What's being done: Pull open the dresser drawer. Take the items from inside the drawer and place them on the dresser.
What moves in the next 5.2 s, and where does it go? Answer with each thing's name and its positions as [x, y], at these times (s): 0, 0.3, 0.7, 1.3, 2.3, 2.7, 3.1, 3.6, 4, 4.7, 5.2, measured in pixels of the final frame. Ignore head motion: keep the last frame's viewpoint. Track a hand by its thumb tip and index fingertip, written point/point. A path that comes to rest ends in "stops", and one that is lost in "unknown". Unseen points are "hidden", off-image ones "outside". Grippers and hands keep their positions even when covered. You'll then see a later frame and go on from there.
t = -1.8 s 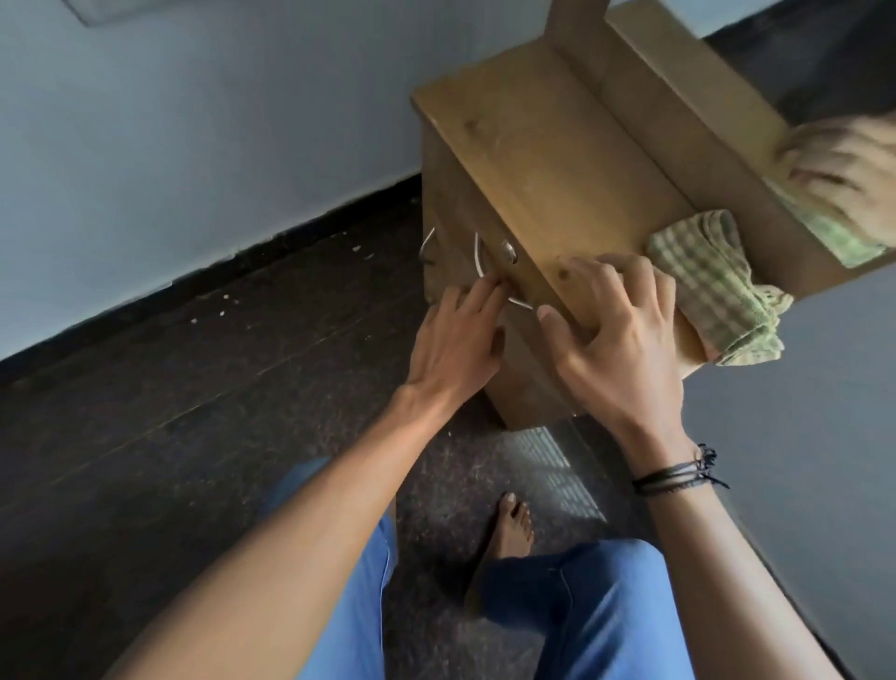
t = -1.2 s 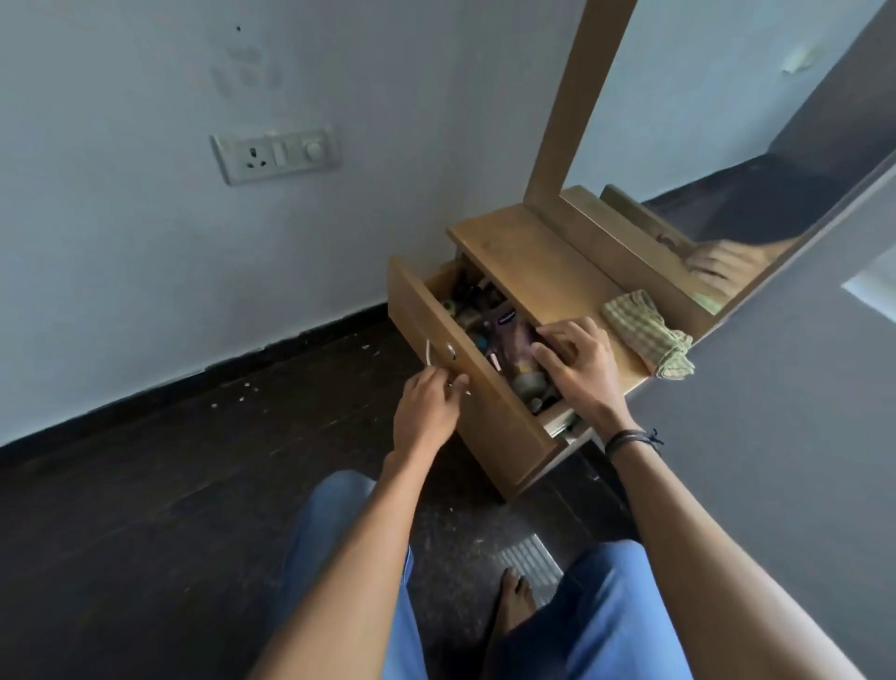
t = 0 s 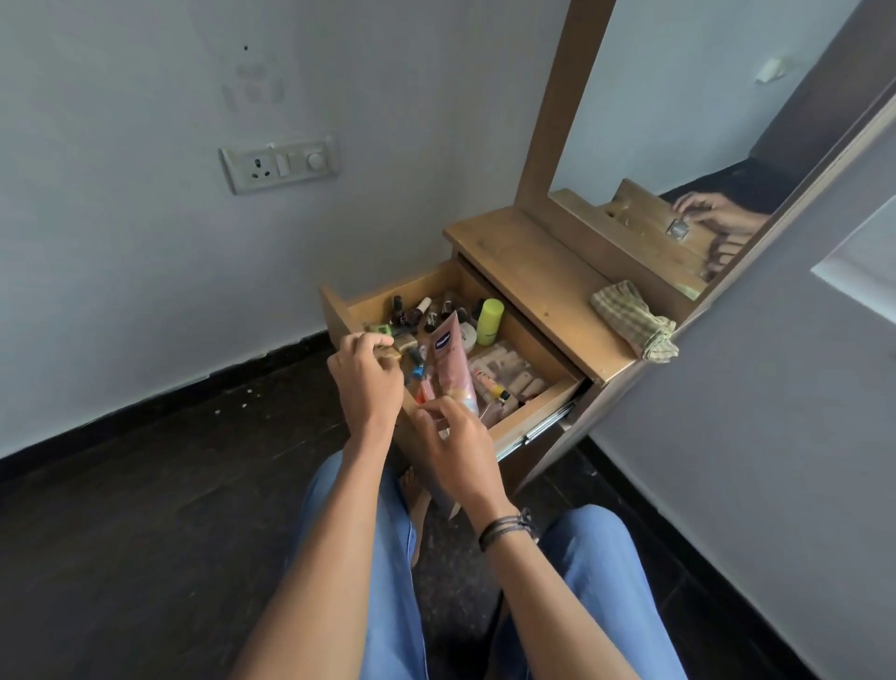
clear plastic compartment box: [504, 381] [504, 381] [504, 381] [504, 381] [498, 368] [495, 362] [508, 356] [490, 332] [481, 322] [477, 312] [525, 266]
pink lotion tube: [451, 363] [451, 363] [451, 363] [459, 357] [465, 350] [460, 345] [465, 336] [467, 333] [482, 322] stops
left hand: [386, 361]/[390, 343] [386, 360]/[389, 337] [398, 346]/[408, 322] [439, 347]/[437, 324] [467, 375]/[473, 356] [464, 369]/[465, 350] [485, 355]/[472, 346] [475, 336]/[466, 339] [459, 310]/[452, 312] [430, 309]/[431, 308] [466, 328]/[463, 313]
right hand: [421, 411]/[419, 411] [420, 411]/[417, 408] [463, 372]/[460, 366] [467, 353]/[472, 342] [491, 371]/[477, 353] [498, 351]/[492, 332] [512, 332]/[488, 327] [494, 319]/[470, 306] [485, 310]/[481, 267] [457, 372]/[488, 314] [517, 308]/[541, 274]

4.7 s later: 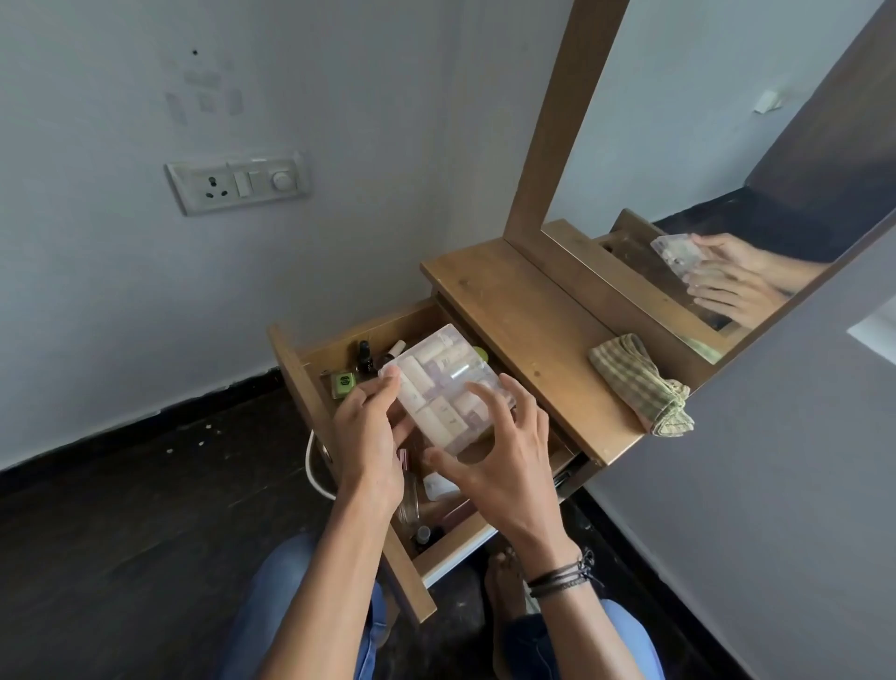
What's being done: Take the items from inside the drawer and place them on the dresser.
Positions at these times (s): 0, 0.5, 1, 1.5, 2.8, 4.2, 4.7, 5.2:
clear plastic compartment box: [447, 388] [511, 323] [502, 284] [507, 264] [494, 264] stops
pink lotion tube: [437, 474] [437, 474] [437, 474] [437, 474] [464, 390] [475, 364] [530, 249] [523, 252]
left hand: [393, 372]/[396, 368] [439, 392]/[436, 374] [445, 402]/[443, 385] [447, 404]/[448, 392] [417, 427]/[448, 387] [423, 364]/[430, 361] [442, 394]/[440, 376] [444, 397]/[444, 382]
right hand: [424, 455]/[465, 380] [502, 367]/[531, 326] [494, 318]/[516, 293] [495, 288]/[518, 276] [465, 419]/[501, 382] [476, 421]/[512, 359] [525, 292]/[553, 266] [522, 285]/[545, 272]

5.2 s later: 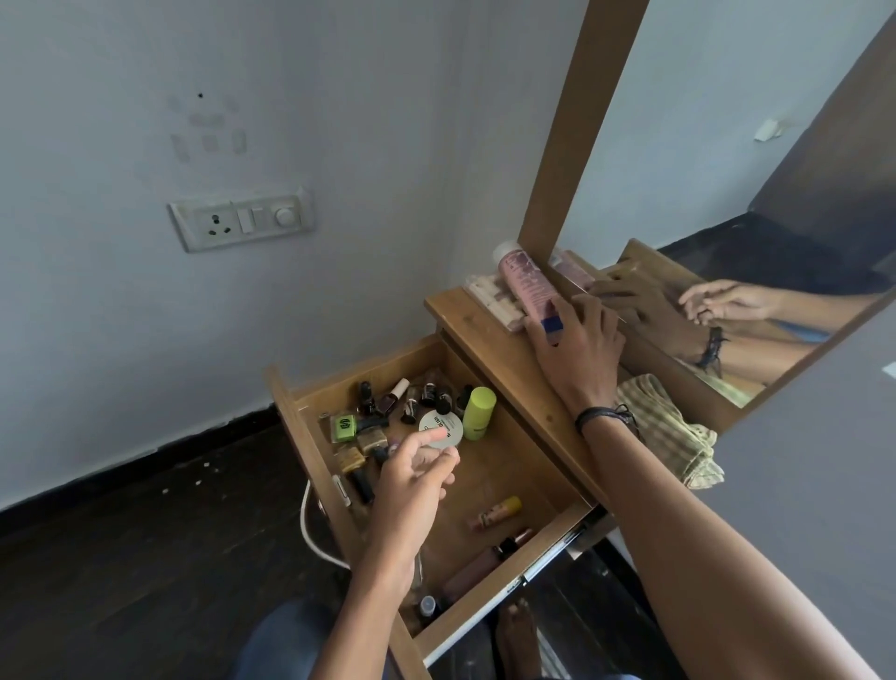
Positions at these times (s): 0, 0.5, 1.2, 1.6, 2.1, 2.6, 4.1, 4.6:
small round white jar: [441, 429] [441, 429] [441, 429] [441, 429] [436, 437] [456, 426] [577, 337] [577, 337]
lime green bottle: [479, 412] [479, 412] [479, 412] [479, 412] [479, 412] [479, 412] [488, 409] [481, 352]
left hand: [450, 446]/[450, 429] [451, 448]/[451, 430] [449, 448]/[446, 428] [405, 434]/[410, 411] [388, 438]/[388, 411] [390, 439]/[387, 413] [488, 419]/[476, 397] [497, 353]/[472, 334]
right hand: [531, 322]/[555, 308] [539, 330]/[553, 311] [531, 322]/[557, 300] [497, 373]/[499, 357] [431, 449]/[438, 429] [437, 436]/[457, 416] [538, 369]/[556, 372] [546, 371]/[558, 375]

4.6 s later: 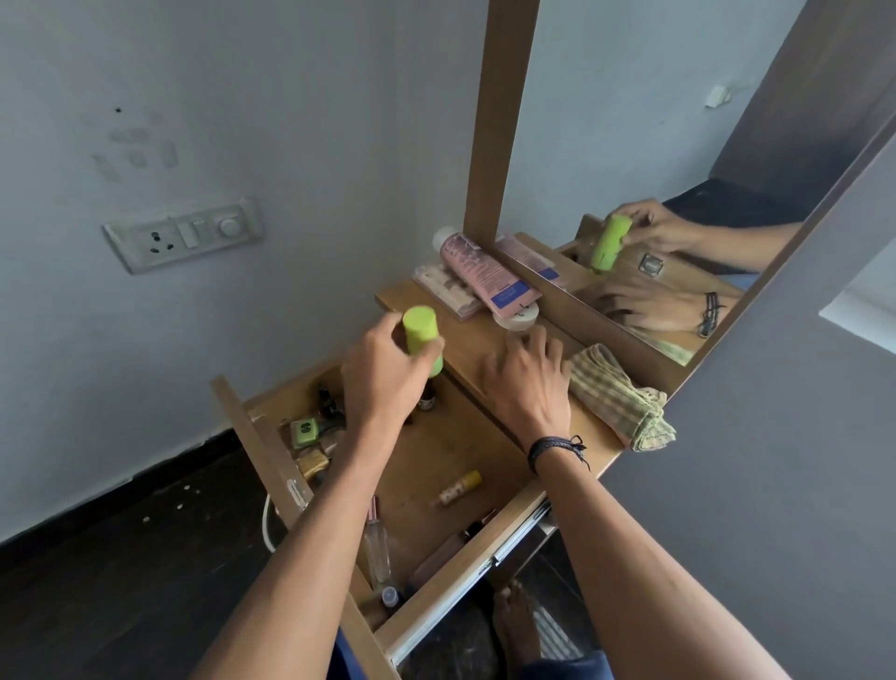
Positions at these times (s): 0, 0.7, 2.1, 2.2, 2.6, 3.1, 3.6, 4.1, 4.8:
lime green bottle: [423, 339] [485, 301] stops
small tube with yellow cap: [458, 488] [458, 488] [466, 377] [473, 374] [526, 341] [508, 319] [516, 313] [529, 325] [511, 319]
small dark bottle with black cap: hidden hidden hidden hidden hidden [404, 352] [461, 326] [479, 330] [483, 326]
left hand: [440, 339]/[415, 323] [471, 335]/[462, 306] [467, 397]/[461, 385] [447, 390]/[441, 378] [435, 401]/[421, 379] [425, 348]/[409, 359] [479, 330]/[464, 330] [484, 345]/[476, 323] [481, 346]/[471, 337]
right hand: [497, 353]/[512, 356] [510, 356]/[516, 356] [461, 362]/[468, 376] [474, 353]/[478, 368] [523, 321]/[528, 325] [503, 333]/[510, 329] [509, 333]/[515, 329] [529, 331]/[528, 317] [507, 338]/[508, 329]

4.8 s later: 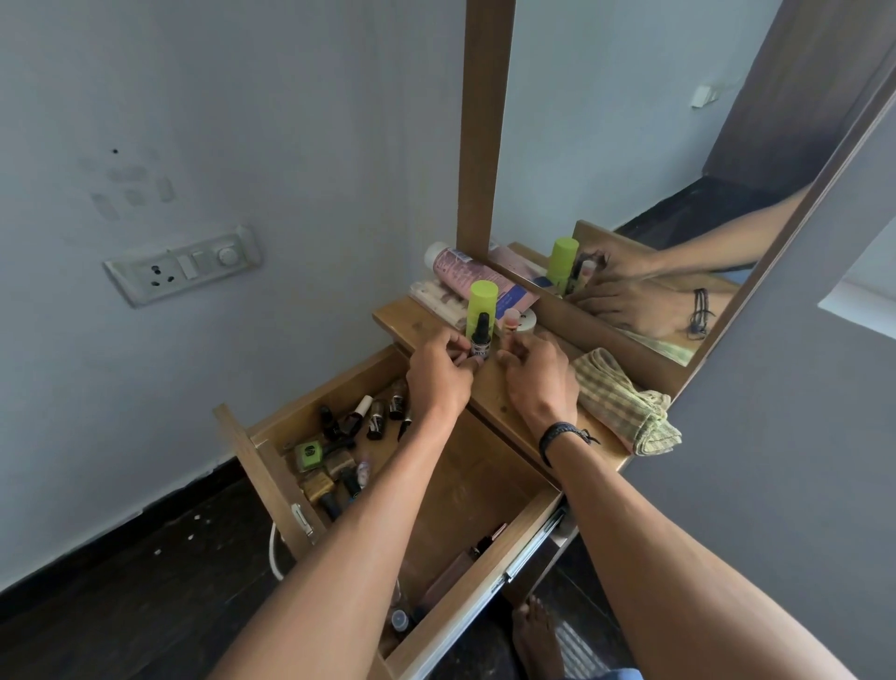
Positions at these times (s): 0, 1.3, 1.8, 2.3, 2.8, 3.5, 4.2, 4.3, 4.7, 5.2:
pink glass perfume bottle: [452, 572] [452, 572] [452, 572] [452, 572] [455, 571] [443, 542] [432, 516] [447, 512] [486, 436] [513, 375]
left hand: [480, 358]/[470, 350] [472, 361]/[472, 352] [423, 534]/[425, 527] [430, 569]/[435, 571] [447, 561]/[432, 575] [458, 526]/[457, 501] [444, 506]/[433, 480] [431, 515]/[423, 482] [441, 599]/[419, 579] [395, 608]/[411, 598]
right hand: [505, 349]/[506, 340] [517, 355]/[503, 352] [454, 441]/[444, 446] [481, 520]/[483, 520] [476, 532]/[466, 536] [476, 492]/[460, 467] [438, 502]/[442, 472] [447, 499]/[466, 443] [494, 418]/[518, 354] [518, 382]/[534, 326]

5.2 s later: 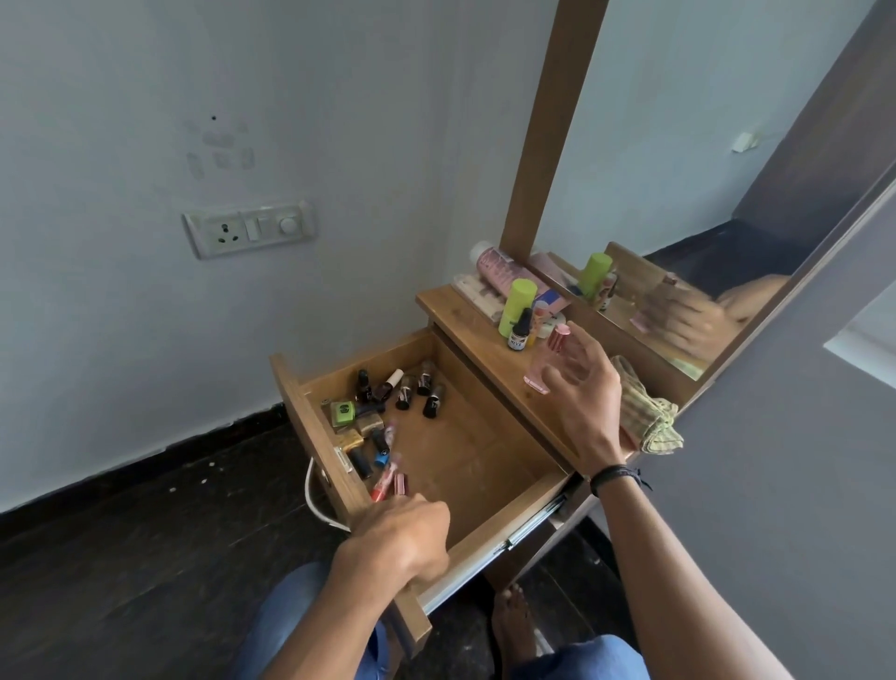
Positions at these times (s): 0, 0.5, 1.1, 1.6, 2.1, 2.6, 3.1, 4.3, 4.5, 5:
pink glass perfume bottle: [547, 360] [551, 356] [548, 355] [542, 339] stops
slim blue spray bottle: hidden hidden [438, 527] [481, 364] [510, 329] stops
left hand: [416, 544]/[427, 542] [441, 553]/[452, 537] [443, 516]/[450, 498] [481, 353]/[486, 342] [512, 323]/[514, 305] [519, 333]/[511, 314] [519, 343]/[503, 321] [499, 350]/[495, 317] [514, 353]/[500, 322] [393, 408]/[396, 391]
right hand: [546, 371]/[568, 324] [538, 369]/[566, 354] [537, 372]/[561, 359] [553, 368]/[551, 343] [542, 365]/[549, 358] [535, 358]/[555, 349] [537, 354]/[557, 345] [535, 355]/[555, 347] [537, 357]/[555, 350] [546, 362]/[546, 357]

